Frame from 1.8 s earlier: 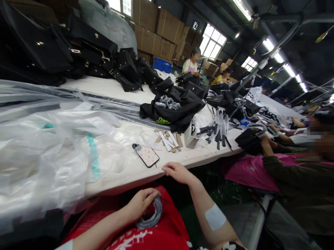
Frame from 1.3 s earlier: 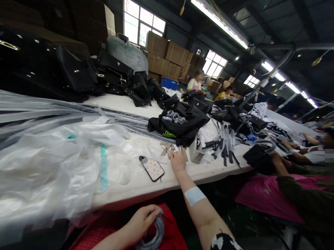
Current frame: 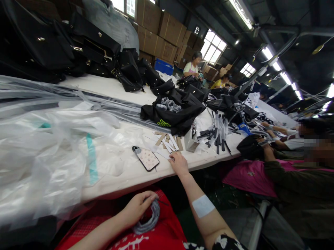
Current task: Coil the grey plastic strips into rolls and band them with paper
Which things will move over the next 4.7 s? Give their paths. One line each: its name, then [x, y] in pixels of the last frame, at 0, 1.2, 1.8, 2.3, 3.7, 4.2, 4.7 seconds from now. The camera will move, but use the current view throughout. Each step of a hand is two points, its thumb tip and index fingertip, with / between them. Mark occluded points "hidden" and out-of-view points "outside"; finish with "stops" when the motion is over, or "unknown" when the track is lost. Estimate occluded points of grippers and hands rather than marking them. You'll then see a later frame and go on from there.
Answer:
white paper strip: [162, 153] [166, 160] stops
right hand: [170, 159]/[169, 157] [175, 145]/[174, 145] [172, 154]/[171, 152] [163, 144]/[160, 141] [173, 145]/[172, 147] [171, 152]/[172, 152] [171, 144]/[171, 145]

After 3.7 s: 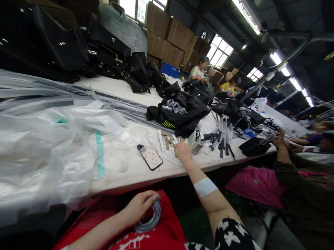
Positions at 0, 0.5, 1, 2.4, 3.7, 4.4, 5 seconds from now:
right hand: [176, 146]/[176, 148] [174, 153]/[175, 153] [174, 145]/[174, 146] [172, 162]/[172, 160] [173, 161]/[172, 161] [173, 161]/[173, 162] [175, 159]/[174, 160]

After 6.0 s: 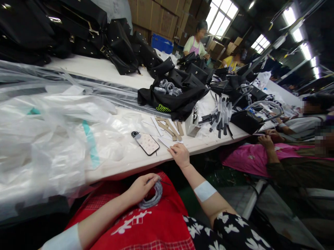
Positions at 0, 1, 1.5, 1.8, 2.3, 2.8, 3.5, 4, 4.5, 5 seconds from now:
white and brown paper strip: [164, 144] [166, 144] [165, 142] [166, 139] [166, 201] [161, 197] [157, 189] [163, 182] [160, 183] [158, 182]
left hand: [159, 178]/[159, 183] [158, 178]/[160, 183] [160, 183]/[161, 187] [161, 184]/[162, 188] [157, 178]/[160, 183] [156, 177]/[159, 181] [154, 180]/[155, 183] [159, 190]/[155, 195] [156, 189]/[153, 195] [154, 188]/[151, 193]
right hand: [169, 149]/[170, 149] [171, 149]/[171, 148] [173, 146]/[172, 147] [173, 142]/[173, 142] [175, 195]/[158, 196] [162, 200]/[164, 202] [154, 191]/[157, 193] [159, 184]/[160, 187] [153, 182]/[154, 183] [154, 185]/[154, 185]

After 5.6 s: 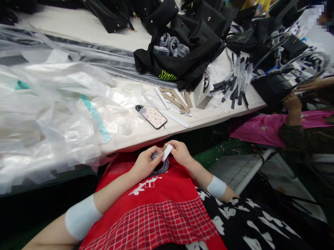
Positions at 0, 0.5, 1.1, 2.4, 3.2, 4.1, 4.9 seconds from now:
grey plastic strip: [160, 164] [161, 164] [161, 163] [167, 151] [162, 142] hidden [179, 55]
white and brown paper strip: [167, 153] [165, 153] [163, 154] [170, 150] [161, 144] hidden [179, 43]
left hand: [163, 154]/[163, 157] [163, 156]/[161, 158] [166, 156]/[163, 157] [171, 149]/[170, 148] [164, 144]/[162, 141] unknown
right hand: [167, 147]/[164, 149] [166, 153]/[165, 152] [167, 152]/[163, 153] [209, 101]/[208, 105] [163, 146]/[165, 153] unknown

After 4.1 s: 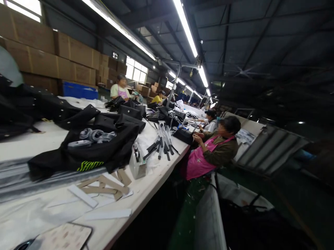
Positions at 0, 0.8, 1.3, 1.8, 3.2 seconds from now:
grey plastic strip: hidden [102, 145] [93, 140] stops

